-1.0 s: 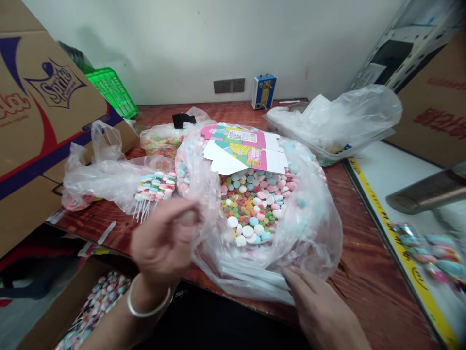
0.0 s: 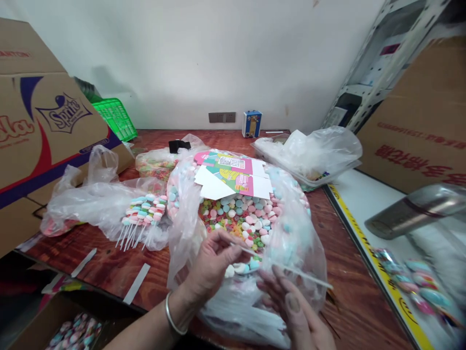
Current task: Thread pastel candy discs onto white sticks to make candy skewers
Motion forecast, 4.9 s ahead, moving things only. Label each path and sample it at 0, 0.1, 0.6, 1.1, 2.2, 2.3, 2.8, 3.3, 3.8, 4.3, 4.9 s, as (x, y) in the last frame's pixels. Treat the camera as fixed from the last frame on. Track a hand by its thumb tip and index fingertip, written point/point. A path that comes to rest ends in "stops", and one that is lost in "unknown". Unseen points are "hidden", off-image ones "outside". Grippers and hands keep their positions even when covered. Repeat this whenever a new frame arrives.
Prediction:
white skewer stick: (284, 267) (314, 270) (244, 215) (279, 228) (259, 242) (260, 243) (251, 248) hidden hidden hidden hidden
pink candy disc: hidden hidden hidden (258, 228) (247, 226) (249, 228) (253, 246) (234, 225) (238, 231) (235, 229) (230, 227)
left hand: (244, 249)/(238, 249) (260, 267)/(254, 266) (248, 227)/(255, 226) (250, 218)/(252, 217) (251, 231)/(251, 222) (252, 233)/(253, 223) (250, 249)/(259, 235) (217, 220)/(222, 221) (216, 210)/(217, 212) stops

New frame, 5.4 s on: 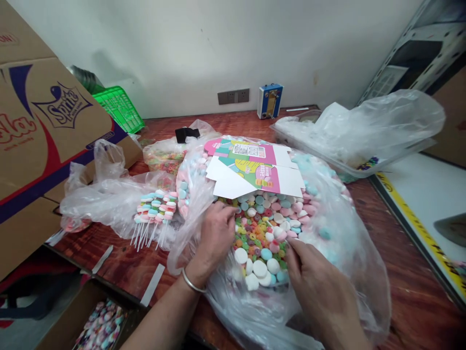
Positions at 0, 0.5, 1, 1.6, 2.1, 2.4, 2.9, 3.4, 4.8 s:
white skewer stick: (281, 245) hidden hidden hidden (272, 235) (277, 250) (276, 239) (329, 249) (316, 247)
pink candy disc: (280, 234) (272, 228) (268, 225) (269, 229) (269, 231) (272, 245) (287, 256) (325, 244) (313, 241)
white candy disc: hidden hidden hidden (266, 224) (267, 227) (270, 241) (286, 252) (324, 240) (311, 238)
yellow gummy candy: hidden hidden hidden hidden (256, 215) (262, 230) (281, 248) (320, 236) (308, 234)
left hand: (235, 216)/(242, 214) (249, 216)/(253, 216) (247, 217)/(252, 216) (248, 218)/(252, 216) (252, 209)/(256, 209) (264, 229)/(262, 225) (288, 246)/(285, 246) (286, 206)/(291, 208) (275, 206)/(281, 202)
right hand: (287, 247)/(286, 246) (286, 241)/(281, 241) (285, 237)/(277, 238) (283, 240)/(275, 242) (277, 239)/(268, 235) (283, 261)/(273, 246) (286, 259)/(276, 267) (327, 250)/(316, 255) (317, 246)/(309, 257)

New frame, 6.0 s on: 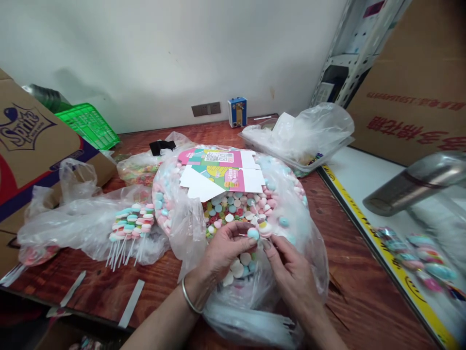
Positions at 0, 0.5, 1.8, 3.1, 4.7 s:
white skewer stick: (269, 240) (260, 244) (248, 237) (246, 245) hidden
pink candy disc: (267, 233) (273, 258) (246, 230) (244, 240) hidden
white candy disc: (265, 229) (269, 253) (243, 229) (242, 236) hidden
yellow gummy candy: (263, 226) (264, 250) hidden hidden hidden
blue candy disc: (253, 234) (242, 223) (236, 224) (235, 228) hidden
left hand: (258, 240)/(254, 228) (250, 228)/(244, 219) (210, 220)/(214, 223) (226, 220)/(226, 211) (257, 223)/(271, 212)
right hand: (267, 246)/(261, 234) (281, 279)/(273, 258) (253, 239)/(255, 246) (249, 250)/(244, 250) unknown

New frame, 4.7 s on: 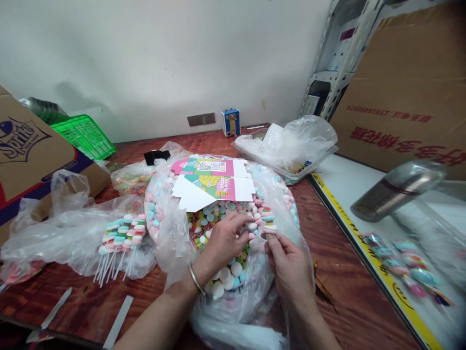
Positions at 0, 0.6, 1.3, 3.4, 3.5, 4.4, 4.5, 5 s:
white skewer stick: hidden (271, 241) (266, 248) hidden hidden (139, 244) stops
pink candy disc: hidden (267, 234) (258, 240) hidden hidden hidden hidden hidden
white candy disc: hidden (267, 230) (257, 236) hidden hidden hidden hidden hidden
blue candy disc: hidden (268, 220) (255, 228) hidden hidden hidden hidden hidden
blue candy disc: hidden (244, 235) (245, 241) (203, 259) (170, 269) (141, 218) stops
left hand: (247, 232)/(260, 221) (247, 234)/(248, 227) (246, 248)/(252, 236) (184, 269)/(199, 256) (148, 289)/(166, 267) unknown

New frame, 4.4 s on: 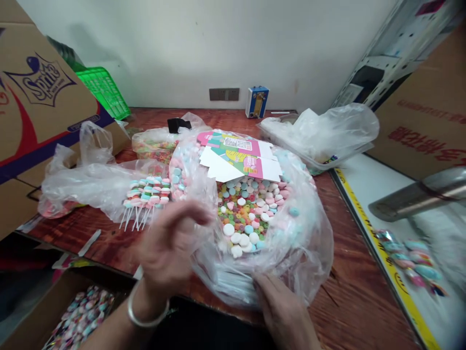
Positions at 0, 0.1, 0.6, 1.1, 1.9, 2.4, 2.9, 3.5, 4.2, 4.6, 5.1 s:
white skewer stick: hidden hidden (271, 233) (294, 257) (296, 248) (290, 242) (282, 244) (270, 227) (265, 223) (262, 221) (258, 227)
pink candy disc: hidden hidden hidden hidden hidden hidden hidden hidden (256, 220) (250, 215) (248, 212)
right hand: (263, 285)/(252, 279) (265, 287)/(254, 277) (273, 240)/(265, 236) (291, 261)/(286, 260) (284, 244)/(279, 240) (278, 241)/(270, 235) (272, 243)/(264, 239) (259, 224)/(261, 229) (264, 230)/(261, 222) (266, 235)/(263, 217) (267, 242)/(263, 224)

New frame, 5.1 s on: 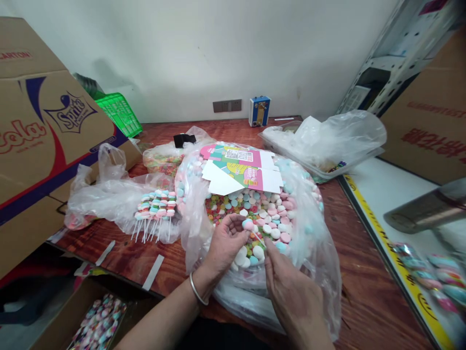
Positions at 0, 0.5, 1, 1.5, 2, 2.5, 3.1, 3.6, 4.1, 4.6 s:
white skewer stick: (259, 240) (259, 239) (282, 239) (276, 240) (270, 241) (264, 242) (257, 244) (265, 255) (264, 210) (280, 214)
pink candy disc: (248, 225) (255, 231) (278, 232) (285, 237) (274, 232) (256, 235) (254, 238) (260, 247) (273, 224) (282, 226)
blue candy disc: hidden (252, 228) (273, 229) (266, 230) (259, 232) (253, 234) (251, 235) (258, 242) (271, 220) (280, 222)
green gummy candy: hidden hidden hidden hidden hidden (237, 223) (245, 227) (255, 236) (268, 215) (280, 216)
left hand: (253, 230)/(245, 218) (256, 235)/(257, 224) (230, 221)/(236, 212) (246, 235)/(248, 233) (234, 228)/(238, 227) (237, 220)/(236, 218) (249, 227)/(245, 218) (257, 235)/(255, 239) (263, 223)/(268, 227) (274, 220)/(274, 219)
right hand: (268, 256)/(264, 237) (265, 257)/(262, 240) (280, 240)/(278, 234) (284, 254)/(280, 255) (275, 244)/(272, 248) (267, 240)/(265, 248) (263, 250)/(255, 239) (268, 263)/(259, 252) (272, 234)/(269, 229) (278, 231)/(270, 230)

